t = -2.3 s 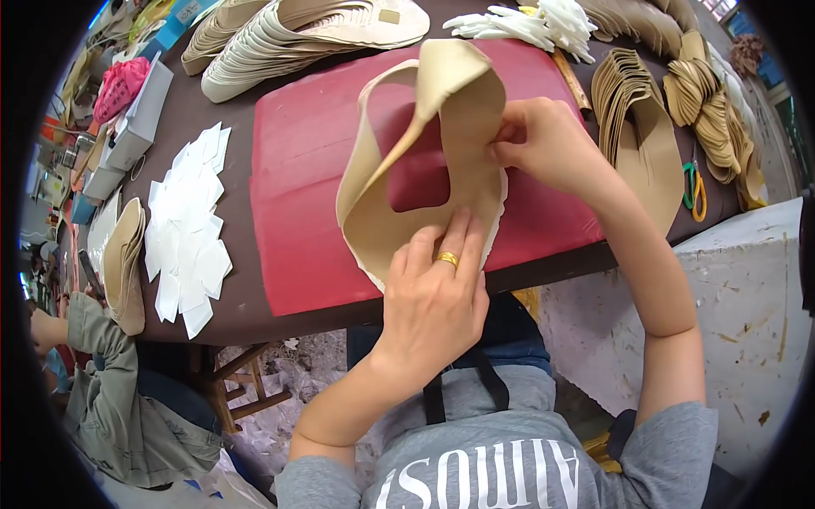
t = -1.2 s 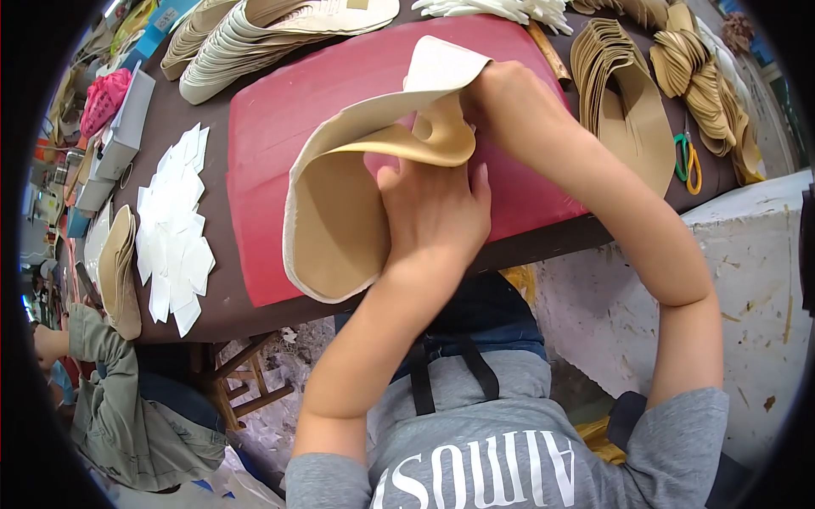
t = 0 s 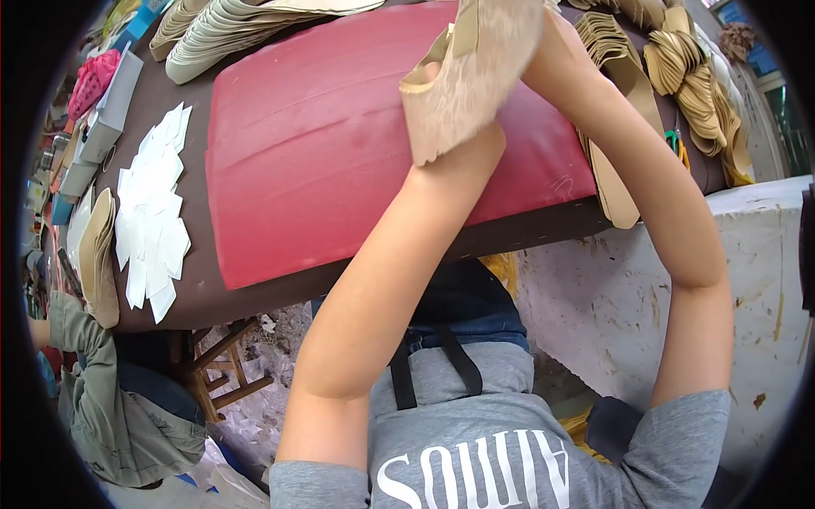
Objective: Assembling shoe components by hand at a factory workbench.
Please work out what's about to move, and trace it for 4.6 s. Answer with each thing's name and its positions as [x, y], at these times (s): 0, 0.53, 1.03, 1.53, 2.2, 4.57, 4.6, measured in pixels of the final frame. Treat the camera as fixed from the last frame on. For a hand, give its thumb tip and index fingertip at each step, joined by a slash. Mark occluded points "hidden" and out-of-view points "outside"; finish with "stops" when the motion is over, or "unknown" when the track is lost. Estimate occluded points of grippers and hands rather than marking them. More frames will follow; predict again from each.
beige satin shoe upper with tan lining: [469, 74] [485, 26] [468, 39] [503, 23] [325, 183] [303, 118] [301, 120]
left hand: [478, 86]/[479, 71] [464, 79]/[457, 89] [463, 96]/[462, 85] [440, 78]/[427, 79] [246, 263]/[221, 230] [230, 300]/[225, 271] [237, 301]/[231, 273]
right hand: [487, 35]/[494, 30] [526, 54]/[542, 58] [520, 61]/[540, 64] [546, 64]/[547, 43] [312, 219]/[277, 201] [358, 262]/[324, 240] [357, 256]/[324, 233]

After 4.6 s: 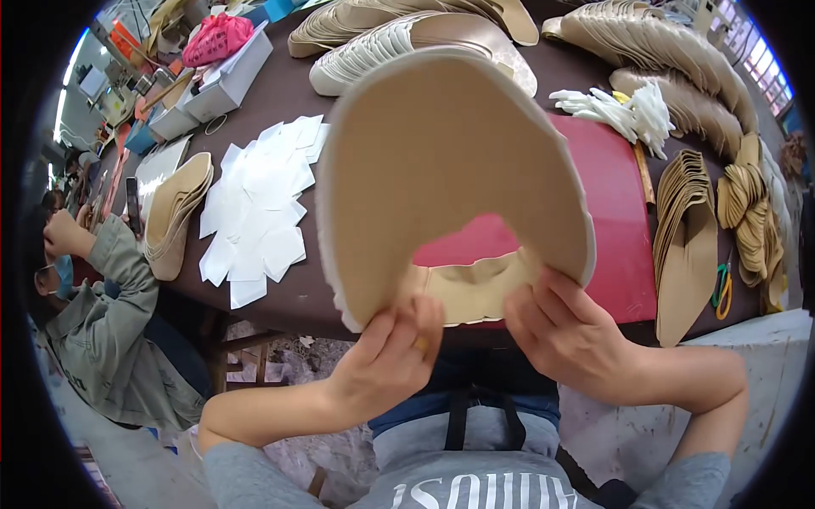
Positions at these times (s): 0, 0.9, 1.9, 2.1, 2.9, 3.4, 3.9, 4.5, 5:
beige satin shoe upper with tan lining: [456, 185] [401, 189] [163, 179] [198, 182] stops
stack of tan-lined shoe uppers: [177, 214] [177, 214] [175, 190] [204, 194] stops
cream satin shoe upper: [471, 36] [471, 36] [471, 36] [471, 36] [456, 50] outside [382, 240] stops
white heel reinforcement sheet: hidden hidden hidden hidden hidden hidden hidden [229, 232] [416, 251]
left hand: [423, 315]/[431, 294] [268, 265]/[309, 263] [162, 251]/[153, 238] [174, 248]/[169, 231] [405, 93]/[420, 63] [401, 100]/[410, 77] [252, 263]/[253, 239] [219, 256]/[223, 229] [333, 349]/[360, 306]
right hand: [533, 310]/[522, 292] [576, 257]/[573, 233] [501, 215]/[486, 193] [469, 113]/[459, 79] [465, 80]/[462, 66] outside [303, 183]/[287, 177] [244, 226]/[240, 226] [453, 282]/[425, 249]

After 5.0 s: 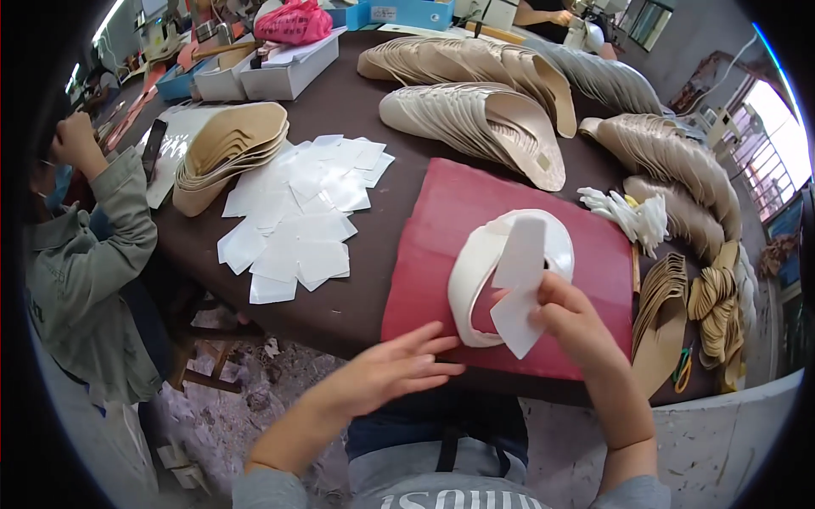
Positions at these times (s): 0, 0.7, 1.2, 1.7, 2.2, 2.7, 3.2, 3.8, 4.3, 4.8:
cream satin shoe upper: [490, 267] [595, 229] [580, 238] [567, 245] [578, 259] [564, 263] [519, 274] [563, 304] [550, 321] [585, 295]
white heel reinforcement sheet: [520, 286] [658, 307] [665, 275] [648, 314] [628, 323] [577, 312] [551, 338] [533, 337] [515, 365] [553, 316]
left hand: [426, 358]/[442, 324] [627, 321]/[635, 269] [606, 328]/[637, 267] [628, 316]/[622, 302] [627, 323]/[615, 319] [565, 316]/[558, 295] [533, 300]/[525, 251] [516, 343]/[508, 311] [529, 325]/[528, 303] [555, 436]/[571, 436]
right hand: [547, 314]/[525, 286] [662, 337]/[678, 305] [653, 321]/[675, 286] [692, 302]/[712, 276] [668, 284]/[670, 264] [633, 304]/[622, 296] [596, 328]/[598, 319] [591, 308]/[582, 321] [583, 305]/[564, 305] [622, 282]/[605, 282]

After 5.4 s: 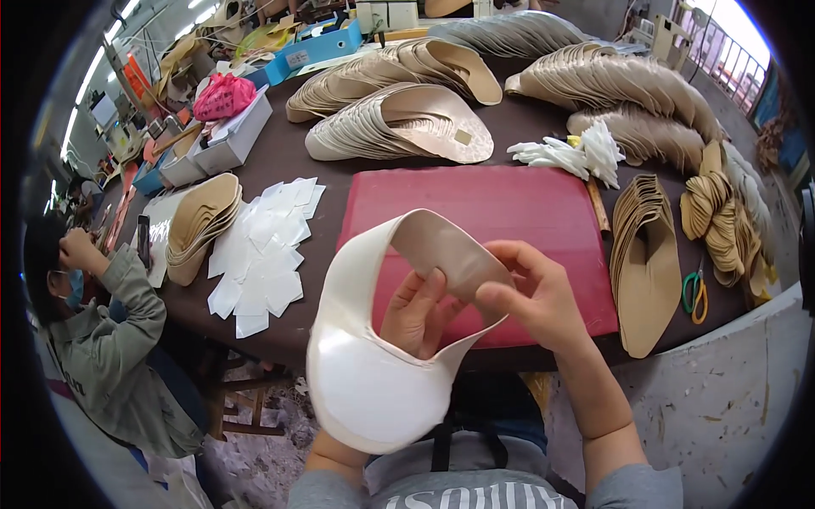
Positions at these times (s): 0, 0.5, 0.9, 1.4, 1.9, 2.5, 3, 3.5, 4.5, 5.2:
cream satin shoe upper: [395, 331] [430, 316] [421, 217] [496, 262] [495, 231] [491, 252] [494, 233] [532, 234] [533, 236] [517, 246]
white heel reinforcement sheet: hidden hidden hidden hidden hidden hidden [492, 250] [516, 270] [528, 276] [520, 266]
small white foam strip: hidden hidden hidden hidden hidden [579, 165] [573, 178] [526, 264] [527, 240] [520, 234]
left hand: [431, 278]/[445, 265] [446, 271]/[455, 260] [406, 224]/[386, 203] [440, 323]/[449, 313] [462, 298]/[489, 270] [464, 315]/[486, 289] [456, 255]/[471, 228] [499, 249]/[517, 228] [516, 257]/[518, 237] [493, 272]/[498, 249]
right hand: [482, 282]/[478, 272] [487, 252]/[477, 263] [593, 127]/[584, 122] [560, 148]/[562, 150] [582, 146]/[587, 146] [581, 167]/[585, 171] [590, 183]/[581, 172] [548, 267]/[546, 246] [544, 246]/[554, 227] [544, 241]/[550, 228]

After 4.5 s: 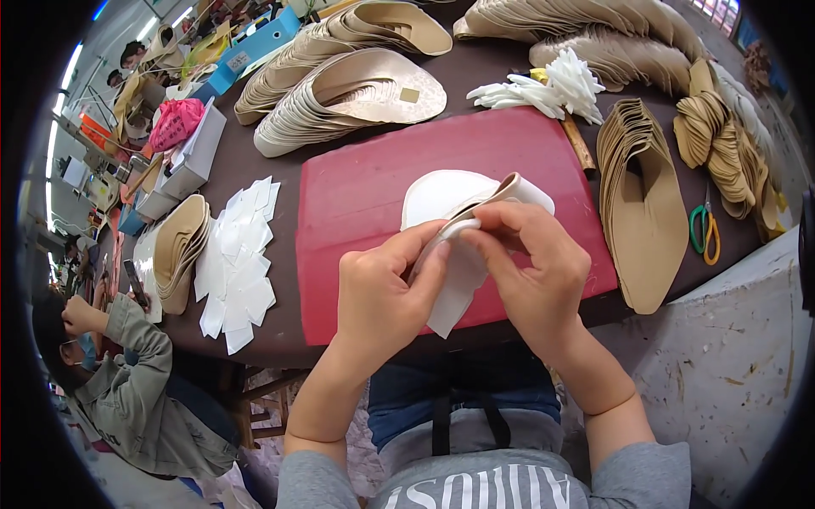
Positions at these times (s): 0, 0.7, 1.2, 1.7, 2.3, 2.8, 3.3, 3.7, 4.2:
cream satin shoe upper: [465, 223] [445, 239] [426, 236] [407, 301] [464, 224] [467, 225] [429, 246] [429, 246] [399, 276]
white heel reinforcement sheet: [456, 280] [442, 271] [424, 279] [362, 267] hidden hidden hidden hidden hidden
small white foam strip: [448, 234] [436, 229] [425, 245] [418, 257] hidden hidden hidden hidden hidden
tan shoe lining: [644, 223] [644, 223] [644, 223] [644, 223] [644, 223] [657, 226] [647, 259] [418, 265] [410, 269]
left hand: [440, 256]/[441, 229] [409, 282]/[412, 251] [400, 271]/[400, 252] [383, 321]/[399, 241] [495, 322]/[515, 301] [525, 320]/[526, 311] [609, 235]/[591, 235] [370, 273]/[357, 250] [361, 289]/[348, 272]
right hand: [473, 237]/[479, 212] [471, 232]/[475, 214] [447, 247]/[443, 232] [517, 202]/[517, 198] [646, 288]/[657, 265] [665, 310]/[664, 296] [684, 270]/[689, 261] [474, 286]/[479, 248] [441, 288]/[440, 270]

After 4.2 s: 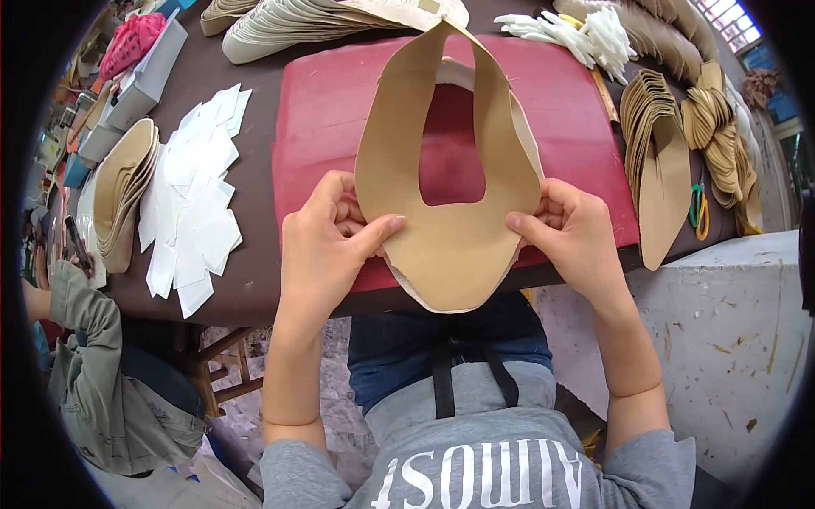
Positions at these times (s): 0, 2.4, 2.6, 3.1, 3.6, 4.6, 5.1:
cream satin shoe upper: [456, 204] [454, 166] [437, 170] [509, 113] [511, 96] [615, 132] [619, 103]
tan shoe lining: [450, 197] [443, 170] [415, 178] [531, 96] [541, 74] [609, 87] [613, 127]
left hand: [395, 222]/[372, 197] [536, 220]/[535, 181] [536, 190]/[529, 156] [553, 174]/[545, 151] [566, 145]/[561, 130] [584, 141]/[587, 129] [544, 133]/[540, 130]
right hand: [516, 223]/[511, 198] [576, 127]/[573, 119] [578, 126]/[576, 118] [583, 130]/[584, 122] [586, 116]/[590, 106] [623, 128]/[630, 133] [648, 159]/[653, 154]

